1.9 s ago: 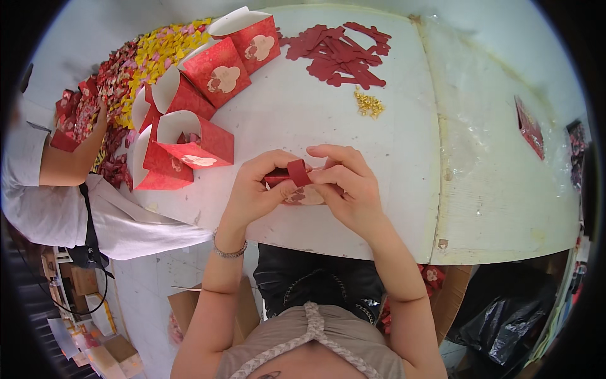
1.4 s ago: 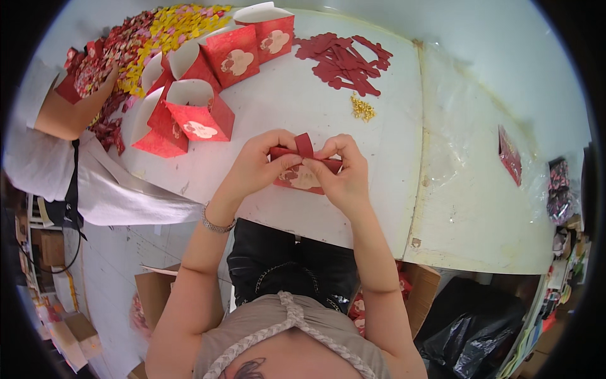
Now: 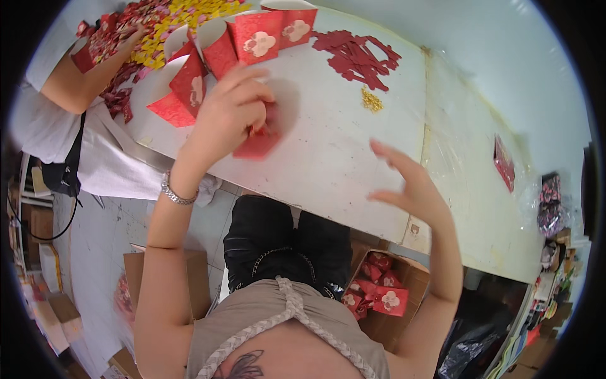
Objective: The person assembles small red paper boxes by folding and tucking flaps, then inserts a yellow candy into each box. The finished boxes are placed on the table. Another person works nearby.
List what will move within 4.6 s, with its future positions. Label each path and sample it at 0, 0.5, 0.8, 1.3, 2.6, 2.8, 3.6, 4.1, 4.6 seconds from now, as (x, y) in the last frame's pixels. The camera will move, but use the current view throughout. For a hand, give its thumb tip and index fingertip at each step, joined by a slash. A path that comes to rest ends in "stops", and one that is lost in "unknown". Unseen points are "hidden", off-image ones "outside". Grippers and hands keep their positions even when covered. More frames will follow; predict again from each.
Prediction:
red paper gift box: (258, 131) (301, 141) (318, 145) (317, 160) (322, 153) (322, 156) (321, 168) (317, 163) (298, 116)
left hand: (253, 114)/(247, 116) (291, 166)/(266, 133) (294, 156)/(289, 128) (305, 131)/(305, 136) (307, 118)/(309, 123) (308, 126)/(308, 121) (312, 127)/(316, 125) (310, 127)/(312, 126) (296, 97)/(295, 88)
right hand: (371, 202)/(375, 149) (295, 178)/(334, 126) (315, 179)/(346, 161) (337, 150)/(342, 159) (343, 134)/(345, 134) (347, 130)/(348, 125) (344, 136)/(342, 130) (346, 142)/(342, 140) (327, 106)/(321, 96)

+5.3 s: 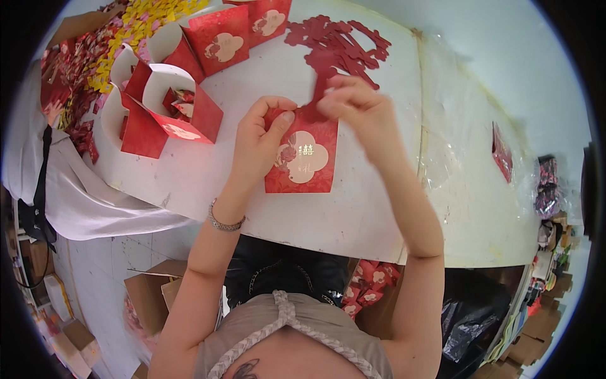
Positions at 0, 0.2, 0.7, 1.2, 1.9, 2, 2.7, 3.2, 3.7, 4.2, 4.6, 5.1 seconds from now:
red paper gift box: (301, 152) (303, 170) (302, 178) (300, 188) (300, 194) (303, 195) (307, 193) (320, 184) (318, 185) (309, 195) (301, 198) (308, 187)
dark red handle strap: (320, 83) (307, 101) (293, 112) (303, 125) (303, 138) (315, 163) (294, 162) (315, 211) (318, 208) (323, 161) (311, 164) (285, 191)
small gold fastener pin: hidden hidden hidden (306, 169) (305, 170) (305, 173) (311, 192) hidden hidden hidden (302, 192) hidden
left hand: (287, 115)/(288, 108) (294, 133)/(294, 117) (291, 146)/(289, 133) (293, 156)/(291, 145) (296, 170)/(295, 162) (300, 177)/(299, 170) (305, 190)/(306, 181) (303, 188)/(303, 184) (299, 187)/(302, 184) (307, 176)/(307, 162) (291, 142)/(320, 138) (277, 169)/(289, 168)
right hand: (328, 98)/(329, 92) (310, 127)/(311, 124) (357, 117)/(361, 115) (316, 173)/(317, 172) (318, 180)/(315, 183) (321, 188)/(319, 191) (323, 197)/(321, 199) (327, 200)/(326, 198) (322, 207)/(324, 202) (313, 193)/(323, 187) (309, 199)/(319, 196) (308, 203)/(315, 202)

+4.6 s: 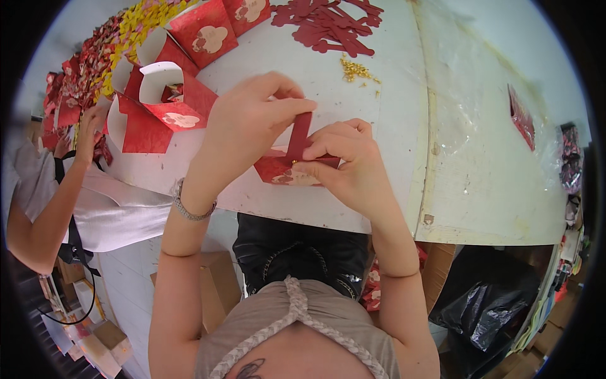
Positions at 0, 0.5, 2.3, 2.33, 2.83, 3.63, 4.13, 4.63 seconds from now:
red paper gift box: (294, 169) (299, 156) (293, 160) (292, 160) (297, 178) (355, 219) hidden hidden
red paper gift box: (178, 99) (178, 99) (178, 99) (178, 99) (178, 99) (178, 99) (298, 143) (307, 156)
dark red handle strap: (300, 133) (275, 162) (277, 175) (278, 172) (289, 151) (386, 191) hidden hidden
left hand: (277, 113)/(305, 105) (265, 141)/(276, 139) (277, 168)/(283, 154) (278, 168)/(284, 154) (282, 161)/(283, 153) (209, 119)/(194, 101) (277, 180)/(249, 132) (273, 147)/(277, 142)
right hand: (302, 170)/(312, 165) (301, 173)/(307, 171) (297, 174)/(306, 169) (296, 175)/(307, 168) (295, 170)/(310, 161) (382, 207)/(378, 194) (310, 196)/(335, 160) (320, 151)/(328, 142)

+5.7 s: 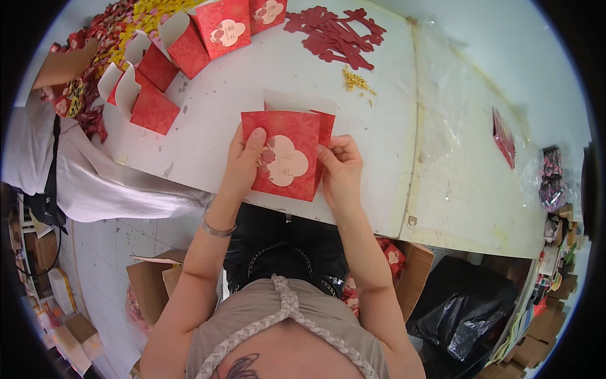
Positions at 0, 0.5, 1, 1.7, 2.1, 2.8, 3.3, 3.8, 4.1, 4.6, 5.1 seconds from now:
red paper gift box: (286, 152) (295, 150) (299, 164) (296, 175) (296, 175) (277, 109) (276, 128) (304, 146) (309, 148) (291, 174) (291, 172)
dark red handle strap: hidden hidden hidden hidden hidden hidden (346, 50) (328, 97) (352, 85) (342, 103) (294, 119)
left hand: (260, 128)/(265, 114) (266, 125)/(272, 124) (279, 127)/(280, 115) (284, 134)/(286, 130) (278, 132)/(283, 119) (280, 126)/(264, 92) (260, 88)/(259, 83) (305, 103)/(306, 99) (310, 112)/(305, 109) (290, 135)/(287, 133) (287, 131)/(288, 126)
right hand: (318, 147)/(323, 141) (314, 140)/(324, 126) (311, 131)/(312, 121) (317, 139)/(314, 132) (320, 139)/(312, 137) (277, 132)/(275, 109) (351, 46)/(356, 45) (334, 80)/(335, 79) (362, 77)/(366, 74) (324, 117)/(327, 110) (335, 135)/(332, 122)

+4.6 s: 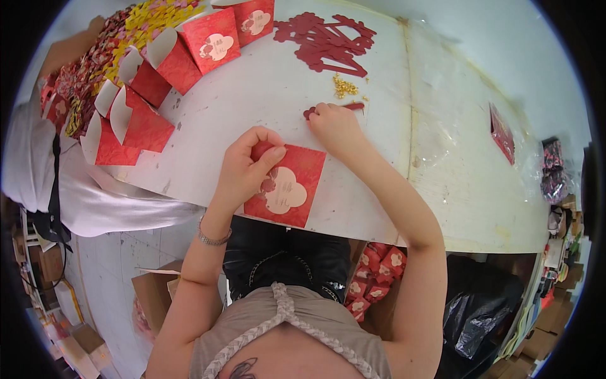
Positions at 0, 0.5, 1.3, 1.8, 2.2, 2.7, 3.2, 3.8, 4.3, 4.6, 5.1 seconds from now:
red paper gift box: (286, 185) (285, 184) (292, 184) (293, 187) (301, 181) (291, 190) (295, 194) (292, 174) (292, 171) (293, 178) (290, 182)
dark red handle strap: (333, 110) (282, 131) (293, 137) (287, 180) (281, 222) (291, 157) (310, 143) (273, 178) (275, 180) (278, 206) (285, 195)
small gold fastener pin: hidden hidden (294, 164) (294, 171) (294, 177) hidden hidden hidden hidden hidden hidden
left hand: (279, 148)/(277, 146) (276, 144)/(277, 139) (284, 151)/(283, 147) (286, 167)/(284, 161) (284, 179)/(284, 175) (284, 170)/(283, 165) (292, 158)/(301, 143) (267, 167)/(278, 157) (273, 170)/(282, 164) (280, 200)/(288, 184) (276, 194)/(282, 182)
right hand: (316, 125)/(319, 118) (325, 145)/(320, 132) (299, 174)/(304, 166) (296, 183)/(304, 178) (295, 191)/(301, 185) (289, 181)/(305, 173) (290, 190)/(310, 185) (288, 196)/(301, 188) (291, 195)/(303, 183) (294, 200)/(302, 184) (294, 199)/(302, 190)

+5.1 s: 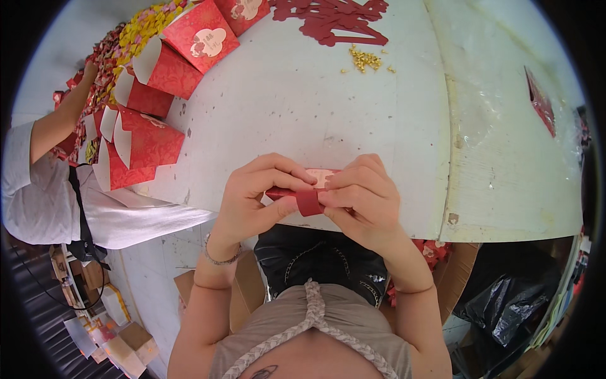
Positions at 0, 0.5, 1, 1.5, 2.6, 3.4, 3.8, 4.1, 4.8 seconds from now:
red paper gift box: (312, 187) (320, 202) (402, 269) hidden hidden hidden hidden hidden hidden
red paper gift box: (150, 139) (150, 139) (151, 136) (300, 113) (326, 156) (319, 156) (325, 154) (324, 165) (322, 191)
dark red handle strap: (308, 203) (321, 177) (436, 254) hidden hidden hidden hidden hidden hidden
left hand: (299, 200)/(303, 187) (303, 197)/(304, 183) (169, 159)/(145, 147) (323, 194)/(269, 158) (288, 144)/(296, 137) (286, 134)/(291, 134) (293, 134)/(289, 122) (290, 135)/(289, 116) (298, 147)/(298, 140)
right hand: (319, 205)/(326, 198) (316, 196)/(342, 195) (416, 266)/(433, 246) (311, 196)/(341, 169) (355, 153)/(349, 147) (335, 137)/(341, 127) (341, 130)/(344, 127) (340, 132)/(338, 124) (331, 154)/(328, 145)

